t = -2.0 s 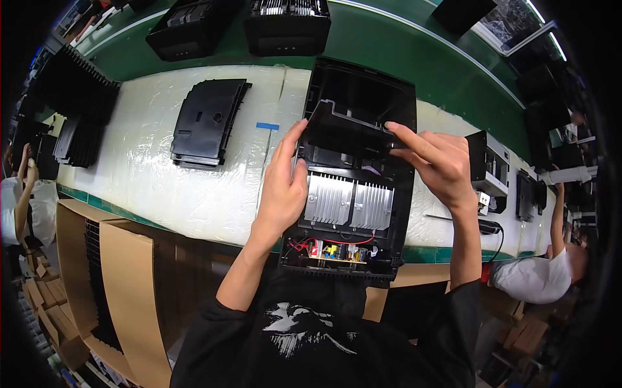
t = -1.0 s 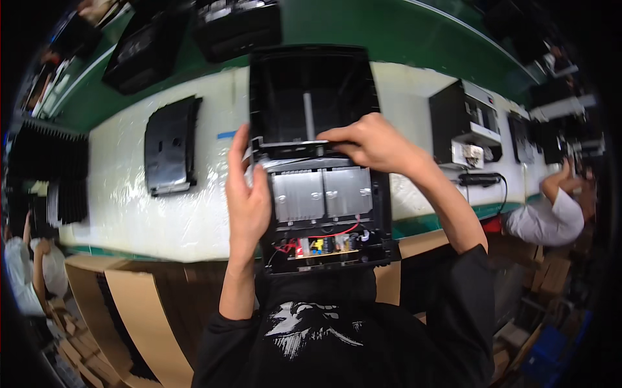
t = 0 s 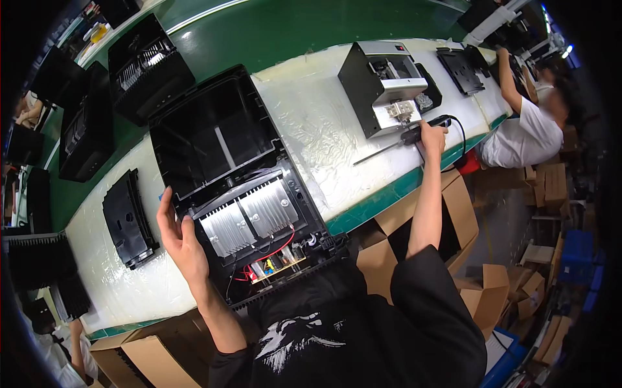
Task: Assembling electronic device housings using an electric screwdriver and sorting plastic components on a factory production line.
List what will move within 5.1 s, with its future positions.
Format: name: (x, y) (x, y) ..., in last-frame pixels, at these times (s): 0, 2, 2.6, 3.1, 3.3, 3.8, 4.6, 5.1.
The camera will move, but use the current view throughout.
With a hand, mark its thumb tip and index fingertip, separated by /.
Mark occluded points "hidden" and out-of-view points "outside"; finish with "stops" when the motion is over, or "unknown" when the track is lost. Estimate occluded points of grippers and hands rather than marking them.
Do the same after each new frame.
black plastic device housing with heatsinks: (236, 184) (239, 186) (225, 185) (221, 195) (224, 189) (240, 195) (247, 194) (246, 195)
black plastic divider panel: (231, 175) (231, 168) (218, 182) (212, 191) (216, 184) (229, 185) (229, 164) (228, 165)
black electric screwdriver: (424, 131) (589, 123) (514, 142) (493, 97) (457, 49) (492, 96) (465, 267) (463, 267)
left hand: (187, 219)/(168, 190) (194, 216)/(178, 183) (184, 240)/(162, 202) (180, 243)/(154, 208) (184, 243)/(161, 207) (197, 248)/(182, 219) (198, 226)/(184, 194) (197, 227)/(186, 197)

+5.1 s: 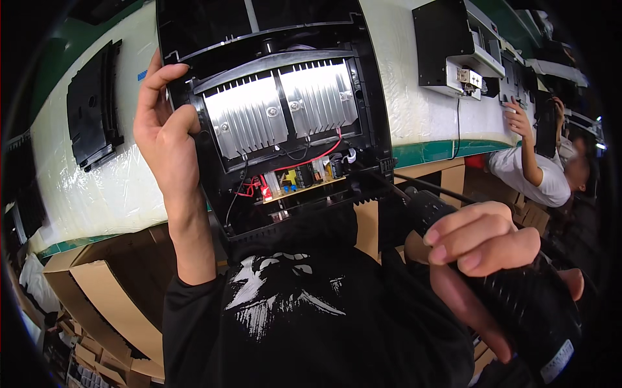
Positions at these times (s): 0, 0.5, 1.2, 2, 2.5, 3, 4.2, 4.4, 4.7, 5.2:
black plastic device housing with heatsinks: (275, 84) (284, 82) (272, 74) (270, 66) (287, 72) (288, 82) (256, 90) (241, 93) (256, 85) (281, 72)
black plastic divider panel: (264, 37) (276, 35) (267, 41) (264, 39) (281, 34) (276, 34) (244, 40) (228, 46) (243, 37) (275, 39)
black electric screwdriver: (491, 272) (492, 263) (551, 274) (569, 135) (582, 157) outside (300, 325) (302, 325) (278, 325) (533, 331)
left hand: (187, 114)/(185, 67) (190, 112)/(190, 64) (186, 118)/(184, 72) (185, 118)/(177, 74) (200, 108)/(193, 68) (231, 95)/(229, 63) (224, 101)/(227, 75) (218, 105)/(217, 82) (226, 101)/(227, 78) (224, 103)/(215, 72)
right hand: (511, 343)/(567, 295) (492, 354)/(576, 256) (565, 332)/(570, 303) unknown

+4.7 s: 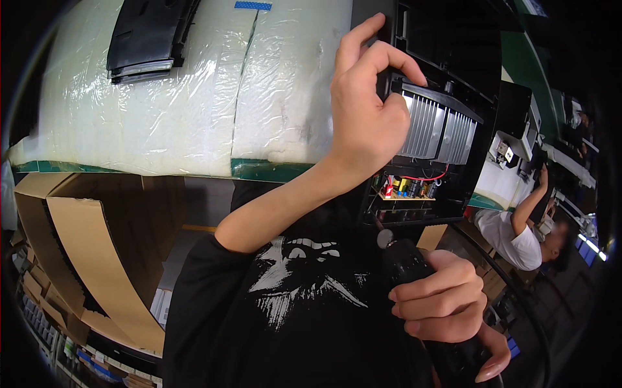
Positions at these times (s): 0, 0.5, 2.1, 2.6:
black plastic device housing with heatsinks: (433, 109) (440, 106) (421, 135) (424, 133)
black plastic divider panel: (448, 71) (449, 80) (426, 121) (430, 121)
black electric screwdriver: (428, 301) (520, 323) (561, 217) hidden
left hand: (387, 96)/(413, 85) (381, 95)/(401, 70) (342, 145)/(370, 110) (347, 147)/(376, 73)
right hand: (464, 344)/(487, 351) (514, 373)/(541, 352) (581, 236)/(579, 210) unknown

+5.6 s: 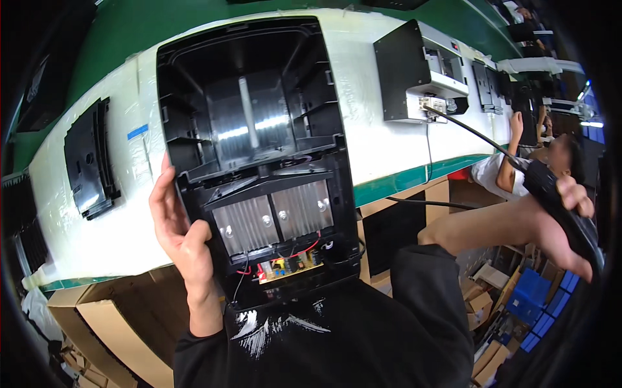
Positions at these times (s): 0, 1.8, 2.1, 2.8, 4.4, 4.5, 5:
black plastic device housing with heatsinks: (260, 173) (304, 189) (295, 192) (293, 204) (296, 202) (299, 198) (317, 191)
black plastic divider panel: (259, 161) (321, 169) (310, 175) (315, 187) (316, 186) (314, 187) (327, 184)
black electric screwdriver: (559, 209) hidden (498, 85) (376, 122) (434, 104) (476, 109) (514, 192)
left hand: (201, 228)/(172, 167) (257, 169)/(288, 108) (245, 180)/(282, 114) (259, 172)/(290, 112) (245, 185)/(270, 130) (217, 216)/(235, 169) (280, 329)/(270, 305)

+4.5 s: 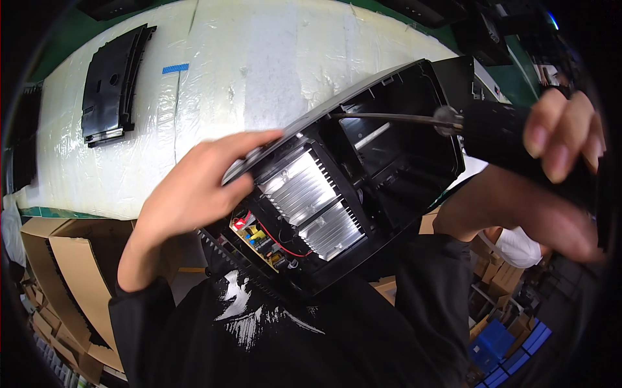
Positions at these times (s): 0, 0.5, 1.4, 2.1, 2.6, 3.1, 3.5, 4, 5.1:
black plastic device housing with heatsinks: (335, 179) (346, 181) (463, 324) (287, 199) (275, 214) (262, 214) (266, 225) (259, 225) (294, 150)
black plastic divider panel: (354, 173) (359, 177) (498, 273) (339, 186) (346, 194) (315, 202) (319, 210) (311, 208) (310, 141)
black electric screwdriver: (525, 144) (523, 228) (540, 231) (489, 269) (511, 213) (578, 233) (570, 258) hidden (572, 205)
left hand: (243, 174)/(279, 131) (272, 313)/(265, 285) unknown
right hand: (592, 270)/(583, 156) (572, 283)/(595, 232) (522, 337)/(544, 301) (505, 307)/(513, 290) (539, 298)/(558, 253) unknown

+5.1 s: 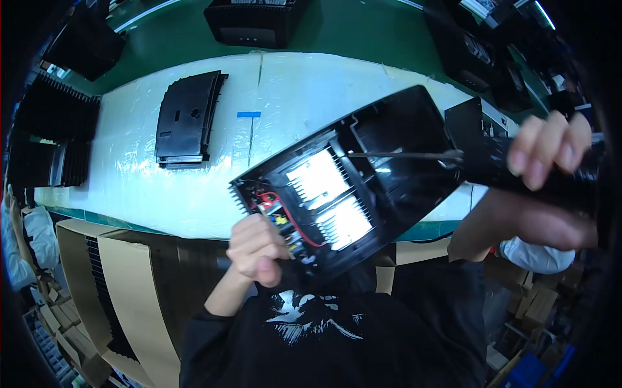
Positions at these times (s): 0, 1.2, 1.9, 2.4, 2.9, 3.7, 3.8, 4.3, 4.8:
black plastic device housing with heatsinks: (355, 182) (395, 166) (395, 166) (395, 166) (381, 177) (361, 212) stops
black plastic divider panel: (367, 175) (399, 153) (399, 153) (399, 153) (389, 161) (386, 201) stops
black electric screwdriver: (525, 170) (531, 275) (528, 288) (535, 292) (538, 244) (517, 132) (502, 129) (467, 132) (467, 131)
left hand: (274, 254)/(282, 254) (356, 233)/(357, 219) (354, 219)/(357, 210) (355, 249)/(369, 212) (297, 201)/(331, 152) (278, 191)/(328, 158) stops
right hand: (593, 255)/(561, 164) (541, 316)/(561, 286) (536, 329)/(544, 311) (554, 334)/(560, 312) unknown

